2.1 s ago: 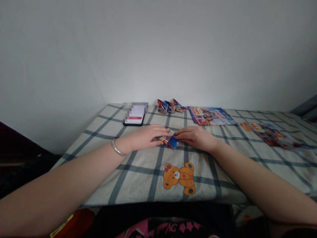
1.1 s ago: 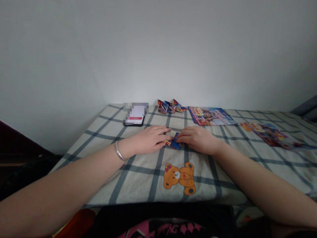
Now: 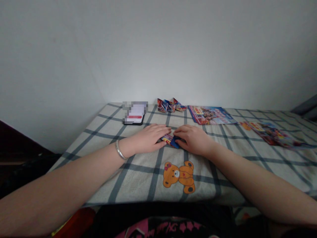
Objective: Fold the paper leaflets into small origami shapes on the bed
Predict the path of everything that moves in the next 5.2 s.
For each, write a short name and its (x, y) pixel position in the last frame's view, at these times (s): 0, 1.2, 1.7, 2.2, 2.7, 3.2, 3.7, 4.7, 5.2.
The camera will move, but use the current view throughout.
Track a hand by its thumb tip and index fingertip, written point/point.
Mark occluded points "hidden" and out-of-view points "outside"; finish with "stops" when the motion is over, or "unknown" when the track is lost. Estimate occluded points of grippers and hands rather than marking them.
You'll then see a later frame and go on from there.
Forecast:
colorful folded paper leaflet: (171, 141) (176, 132) (176, 133) (175, 133) (174, 133) (175, 133) (176, 134) (171, 138) (171, 138)
left hand: (166, 143)/(171, 133) (164, 146)/(171, 133) (163, 147)/(171, 138) (164, 147)/(169, 133) (165, 149)/(173, 137) (161, 147)/(173, 142) (163, 147)/(169, 143) (165, 141)/(169, 136) (166, 141)/(168, 134)
right hand: (176, 140)/(174, 138) (183, 137)/(179, 130) (182, 136)/(179, 131) (180, 134)/(176, 126) (180, 133)/(176, 124) (181, 132)/(176, 123) (181, 135)/(179, 127) (174, 140)/(170, 128) (177, 140)/(173, 134)

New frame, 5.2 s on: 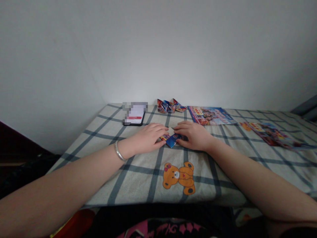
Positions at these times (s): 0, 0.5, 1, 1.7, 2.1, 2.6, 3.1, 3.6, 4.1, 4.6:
left hand: (166, 142)/(168, 135) (168, 148)/(170, 131) (168, 145)/(167, 140) (167, 140)/(163, 141) (166, 141)/(162, 142) (165, 141)/(162, 145) (166, 142)/(164, 144) (167, 142)/(173, 137) (168, 141)/(172, 137) (168, 142)/(169, 140)
right hand: (177, 141)/(173, 135) (176, 144)/(175, 136) (177, 143)/(174, 140) (176, 140)/(173, 140) (180, 141)/(179, 143) (179, 134)/(180, 138) (177, 134)/(177, 136) (178, 134)/(178, 135) (177, 135)/(176, 135) (177, 140)/(173, 142)

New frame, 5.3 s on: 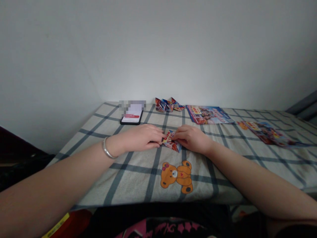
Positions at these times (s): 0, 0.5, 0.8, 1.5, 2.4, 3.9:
left hand: (161, 145)/(161, 148) (162, 143)/(169, 143) (163, 146)/(166, 144) (163, 150)/(170, 141) (163, 147)/(170, 142) (164, 144)/(166, 134)
right hand: (177, 139)/(170, 141) (176, 137)/(170, 139) (176, 136)/(170, 139) (178, 139)/(172, 141) (185, 132)/(180, 133) (182, 132)/(179, 132)

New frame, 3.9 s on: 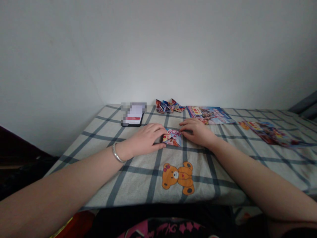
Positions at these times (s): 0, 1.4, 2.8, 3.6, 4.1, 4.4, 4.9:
colorful folded paper leaflet: (172, 137) (164, 140) (169, 140) (170, 136) stops
left hand: (165, 146)/(167, 135) (164, 137)/(163, 133) (163, 144)/(169, 140) (163, 143)/(164, 143) (162, 141)/(160, 142) (162, 141)/(160, 144) (164, 142)/(160, 145)
right hand: (183, 133)/(180, 133) (174, 139)/(169, 136) (180, 141)/(170, 139) (179, 140)/(176, 139) (180, 139)/(179, 143) (179, 138)/(180, 141) (177, 136)/(178, 137)

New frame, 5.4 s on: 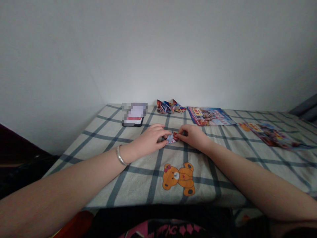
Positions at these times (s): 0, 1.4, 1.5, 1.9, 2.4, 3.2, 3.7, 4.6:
left hand: (167, 141)/(171, 136) (166, 139)/(173, 135) (166, 139)/(173, 135) (168, 140)/(172, 137) (167, 143)/(170, 140) (164, 145)/(170, 144) (164, 146)/(169, 144) (161, 138)/(170, 139)
right hand: (176, 135)/(179, 137) (176, 139)/(174, 136) (176, 139)/(173, 136) (176, 138)/(173, 136) (177, 139)/(174, 140) (179, 139)/(177, 142) (185, 138)/(181, 141) (182, 138)/(177, 137)

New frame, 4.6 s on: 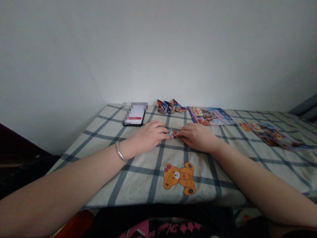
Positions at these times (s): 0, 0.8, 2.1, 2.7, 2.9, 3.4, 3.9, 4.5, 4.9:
left hand: (161, 138)/(171, 139) (158, 140)/(165, 140) (160, 138)/(161, 142) (164, 136)/(169, 135) (166, 137)/(171, 136) (168, 134)/(171, 132) (171, 135)/(170, 126) (168, 134)/(168, 126) (168, 135)/(173, 127)
right hand: (182, 138)/(177, 137) (181, 139)/(174, 139) (177, 138)/(174, 139) (180, 137)/(174, 136) (181, 136)/(174, 136) (178, 135)/(176, 135) (175, 138)/(175, 137) (175, 135)/(175, 134) (178, 134)/(176, 134)

